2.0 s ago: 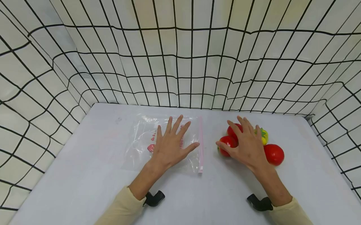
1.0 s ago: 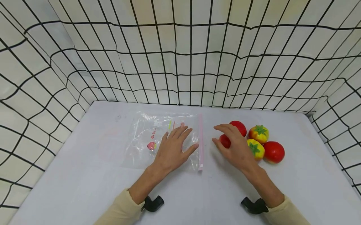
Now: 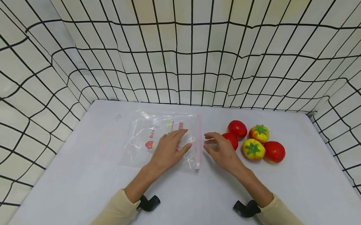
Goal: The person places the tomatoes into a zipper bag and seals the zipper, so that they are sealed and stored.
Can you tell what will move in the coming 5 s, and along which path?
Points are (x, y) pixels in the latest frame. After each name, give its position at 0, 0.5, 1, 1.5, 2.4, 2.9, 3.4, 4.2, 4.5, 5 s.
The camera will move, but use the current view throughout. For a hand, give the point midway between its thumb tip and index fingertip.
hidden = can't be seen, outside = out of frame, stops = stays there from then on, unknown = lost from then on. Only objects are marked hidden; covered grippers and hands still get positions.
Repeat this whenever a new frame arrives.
left hand: (182, 137) (181, 138) (180, 140) (184, 138) (183, 137) (178, 140) (180, 142) (176, 143) (176, 142) (177, 144)
right hand: (197, 142) (193, 144) (191, 147) (190, 147) (190, 148) (189, 149) (188, 149) (186, 146) stops

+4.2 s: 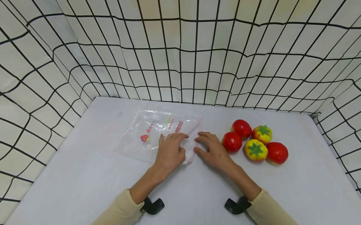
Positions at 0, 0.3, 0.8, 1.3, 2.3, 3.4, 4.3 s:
clear zipper bag with pink seal: (161, 136) (161, 136) (161, 135) (162, 131) stops
left hand: (177, 142) (178, 140) (179, 143) (175, 138) (173, 135) stops
right hand: (187, 145) (187, 145) (187, 145) (187, 146) (186, 146) (188, 145) (215, 133)

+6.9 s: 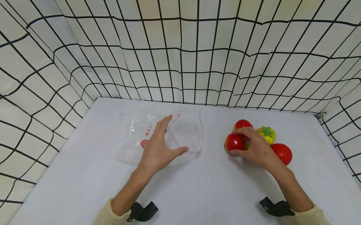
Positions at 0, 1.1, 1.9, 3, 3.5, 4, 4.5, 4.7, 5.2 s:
red tomato with yellow top: (235, 143) (224, 143) (220, 136) (210, 134) (204, 134) (199, 133) (196, 133) stops
right hand: (225, 143) (217, 143) (214, 137) (207, 136) (199, 136) (196, 135) (193, 135) stops

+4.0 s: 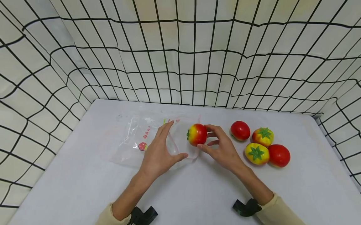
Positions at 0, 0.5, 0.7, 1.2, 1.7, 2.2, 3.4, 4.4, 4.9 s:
red tomato with yellow top: (197, 135) (194, 135) (193, 134) (191, 134) (186, 135) (173, 138) stops
left hand: (173, 138) (174, 138) (174, 138) (174, 138) (173, 137) (172, 137) (168, 132) (170, 133) (171, 134)
right hand: (194, 136) (191, 136) (190, 135) (188, 135) (184, 136) (186, 135) (220, 124) (231, 124) (231, 126)

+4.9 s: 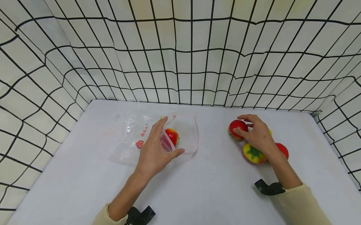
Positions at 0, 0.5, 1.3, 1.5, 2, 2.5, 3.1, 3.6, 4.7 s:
red tomato with yellow top: (238, 129) (237, 129) (228, 129) (224, 127) (215, 131) (209, 133) (205, 134) (200, 136) (191, 139)
right hand: (230, 125) (227, 126) (221, 129) (219, 128) (211, 131) (205, 133) (200, 135) (196, 137) (187, 139)

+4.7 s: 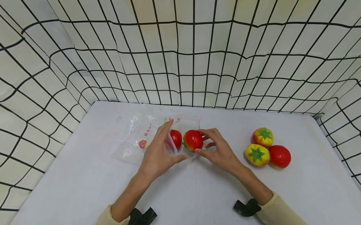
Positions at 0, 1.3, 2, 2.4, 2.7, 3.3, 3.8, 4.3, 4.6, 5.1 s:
red tomato with yellow top: (193, 141) (187, 138) (183, 140) (180, 138) (182, 142) stops
right hand: (189, 141) (184, 141) (182, 144) (184, 143) (190, 140) (209, 138) (224, 139) (233, 140) (237, 141) (244, 144)

